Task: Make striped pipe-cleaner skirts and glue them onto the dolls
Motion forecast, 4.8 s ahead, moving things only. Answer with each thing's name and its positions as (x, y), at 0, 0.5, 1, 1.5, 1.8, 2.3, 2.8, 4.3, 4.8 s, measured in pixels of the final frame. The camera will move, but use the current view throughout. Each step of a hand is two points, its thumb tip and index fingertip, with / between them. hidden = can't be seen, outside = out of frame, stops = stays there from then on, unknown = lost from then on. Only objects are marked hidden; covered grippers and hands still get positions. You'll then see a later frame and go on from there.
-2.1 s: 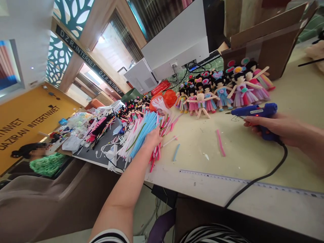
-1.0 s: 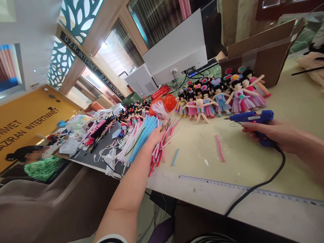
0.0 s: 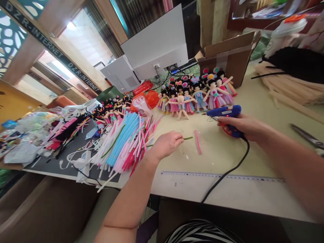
blue hot glue gun: (228, 114) (225, 117) (223, 121) (222, 122) (224, 119) (225, 115) (218, 122) stops
green pipe cleaner: (170, 142) (175, 143) (174, 142) (177, 139) (178, 138) (174, 142) (176, 142) (170, 142) (170, 133)
left hand: (181, 140)/(181, 144) (187, 142)/(190, 145) (185, 140)/(193, 138) (187, 137)/(190, 140) (187, 137)/(187, 140) (184, 130)/(187, 128) (186, 130)/(185, 124) (180, 124)/(177, 127) (181, 129)/(182, 132)
right hand: (214, 121)/(222, 123) (215, 123)/(220, 129) (214, 124)/(216, 131) (213, 128)/(216, 133) (213, 123)/(213, 125) (214, 121)/(218, 123) (218, 117)/(218, 122) unknown

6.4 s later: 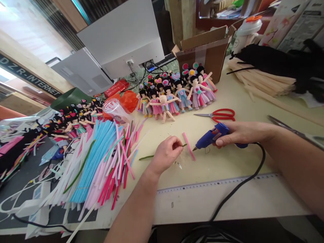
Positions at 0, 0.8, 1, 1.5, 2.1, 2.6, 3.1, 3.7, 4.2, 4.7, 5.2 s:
blue hot glue gun: (215, 134) (214, 140) (213, 139) (212, 141) (213, 139) (213, 140) (213, 139) stops
green pipe cleaner: (163, 153) (168, 159) (167, 159) (167, 159) (167, 159) (167, 161) stops
left hand: (181, 149)/(181, 150) (188, 159)/(187, 161) stops
right hand: (214, 147)/(212, 148) (214, 153)/(214, 154) (213, 154)/(214, 154) (212, 154)/(210, 155) (212, 153)/(213, 153) (212, 154)/(214, 152) (211, 152)/(214, 151) stops

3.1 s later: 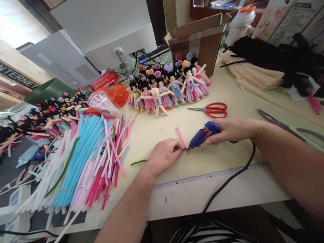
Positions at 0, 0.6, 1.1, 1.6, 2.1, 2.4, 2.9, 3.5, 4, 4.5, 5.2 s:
left hand: (178, 151)/(179, 155) (178, 151)/(179, 155) (179, 151)/(179, 155) (180, 152)/(181, 156) (179, 152)/(181, 157) (178, 152)/(181, 156) (179, 152)/(181, 156) (181, 152)/(181, 156) (158, 102)/(155, 100) (155, 99)/(149, 97) (157, 97)/(153, 101)

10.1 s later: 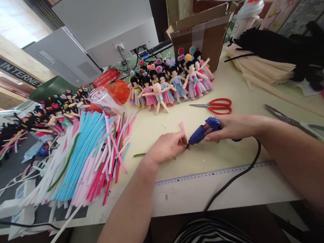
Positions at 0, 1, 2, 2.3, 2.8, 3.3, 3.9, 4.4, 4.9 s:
blue hot glue gun: (207, 129) (207, 129) (209, 129) (208, 130) (208, 131) (209, 132) (209, 126) (211, 108) (213, 106)
left hand: (183, 148)/(186, 147) (182, 147)/(186, 147) (184, 147)/(186, 147) (183, 147)/(188, 141) (184, 148)/(187, 142) (184, 148)/(187, 142) (182, 149)/(186, 144) (165, 119)/(164, 117) (162, 100)/(154, 98)
right hand: (202, 142)/(207, 142) (202, 142)/(207, 142) (204, 143)/(210, 142) (204, 143)/(210, 142) (204, 142)/(205, 142) (204, 142)/(206, 143) (206, 138)/(207, 138) (204, 115)/(207, 119) (202, 112)/(206, 119)

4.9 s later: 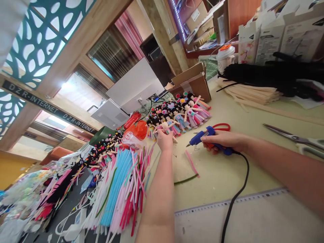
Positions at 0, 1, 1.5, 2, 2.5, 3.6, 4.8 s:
left hand: (171, 132)/(165, 133) (168, 137)/(164, 132) (169, 135)/(167, 133) (150, 150)/(151, 149) (141, 165)/(146, 164) (142, 163)/(140, 165) (122, 154)/(120, 158)

